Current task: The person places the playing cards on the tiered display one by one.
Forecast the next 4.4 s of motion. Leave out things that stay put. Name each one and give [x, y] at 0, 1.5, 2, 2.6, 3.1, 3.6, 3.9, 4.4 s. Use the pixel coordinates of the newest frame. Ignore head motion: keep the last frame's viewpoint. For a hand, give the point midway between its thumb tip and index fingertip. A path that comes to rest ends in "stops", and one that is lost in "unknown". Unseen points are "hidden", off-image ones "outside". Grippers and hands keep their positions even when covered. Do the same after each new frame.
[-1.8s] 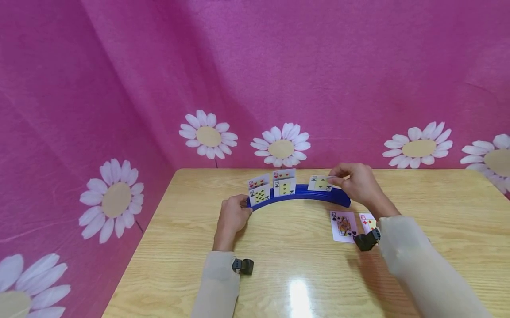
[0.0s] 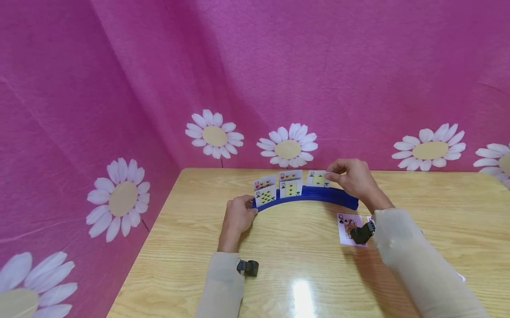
right hand: [326, 175] [337, 180] [341, 187] [349, 201] [352, 210] [353, 217] stops

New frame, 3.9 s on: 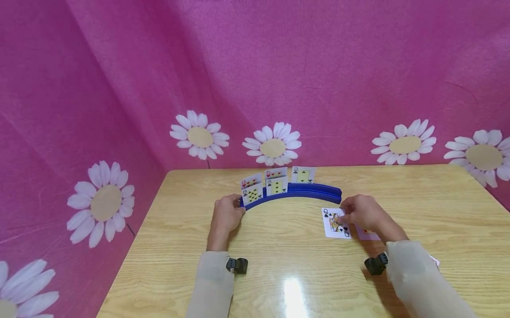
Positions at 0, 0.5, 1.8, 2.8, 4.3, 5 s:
queen of spades card: [336, 223] [336, 223] [337, 219] [333, 208] [326, 193] [318, 186]
right hand: [337, 213] [337, 214] [341, 206] [340, 199] [333, 187] [324, 182]

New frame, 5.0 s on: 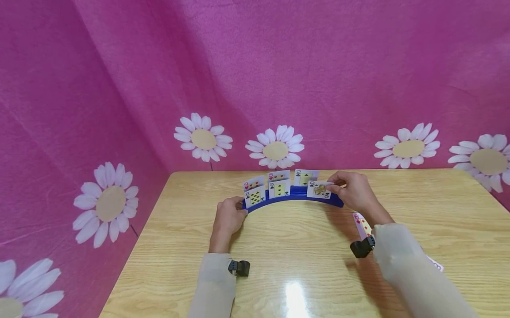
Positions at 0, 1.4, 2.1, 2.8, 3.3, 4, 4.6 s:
queen of spades card: [320, 189] [308, 188] stops
right hand: [327, 185] [315, 183] [314, 185] [317, 185] [323, 188] [334, 195] [345, 199]

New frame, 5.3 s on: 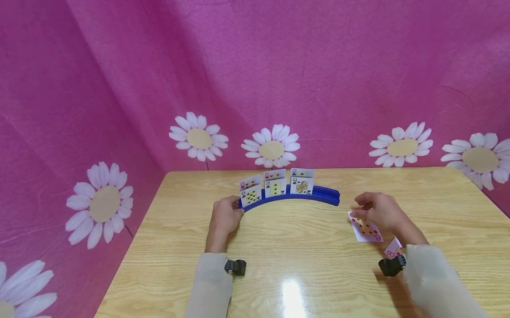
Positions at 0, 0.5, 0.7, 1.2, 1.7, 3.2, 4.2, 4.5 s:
six of diamonds card: [365, 227] [365, 227] [365, 227] [365, 226] [365, 226] [361, 221] [357, 205] [356, 200]
right hand: [352, 206] [359, 209] [361, 211] [363, 214] [363, 215] [363, 206] [366, 195] [365, 192]

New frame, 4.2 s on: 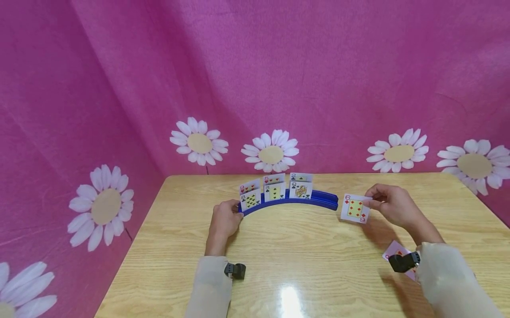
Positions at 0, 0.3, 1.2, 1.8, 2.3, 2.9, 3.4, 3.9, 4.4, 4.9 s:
six of diamonds card: [355, 208] [355, 203] [349, 189] [342, 185] [335, 183] [330, 183] stops
right hand: [364, 199] [363, 196] [358, 184] [350, 180] [343, 178] [338, 178] [337, 178] [335, 180] [335, 182] [340, 185]

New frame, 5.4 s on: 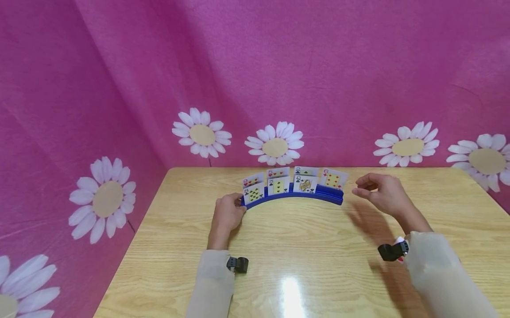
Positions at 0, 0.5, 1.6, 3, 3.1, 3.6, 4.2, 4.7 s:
eight of hearts card: [402, 252] [402, 252] [402, 252] [402, 252] [402, 252] [402, 252] [421, 261] [420, 261]
right hand: [353, 187] [358, 196] [374, 214] [395, 234] stops

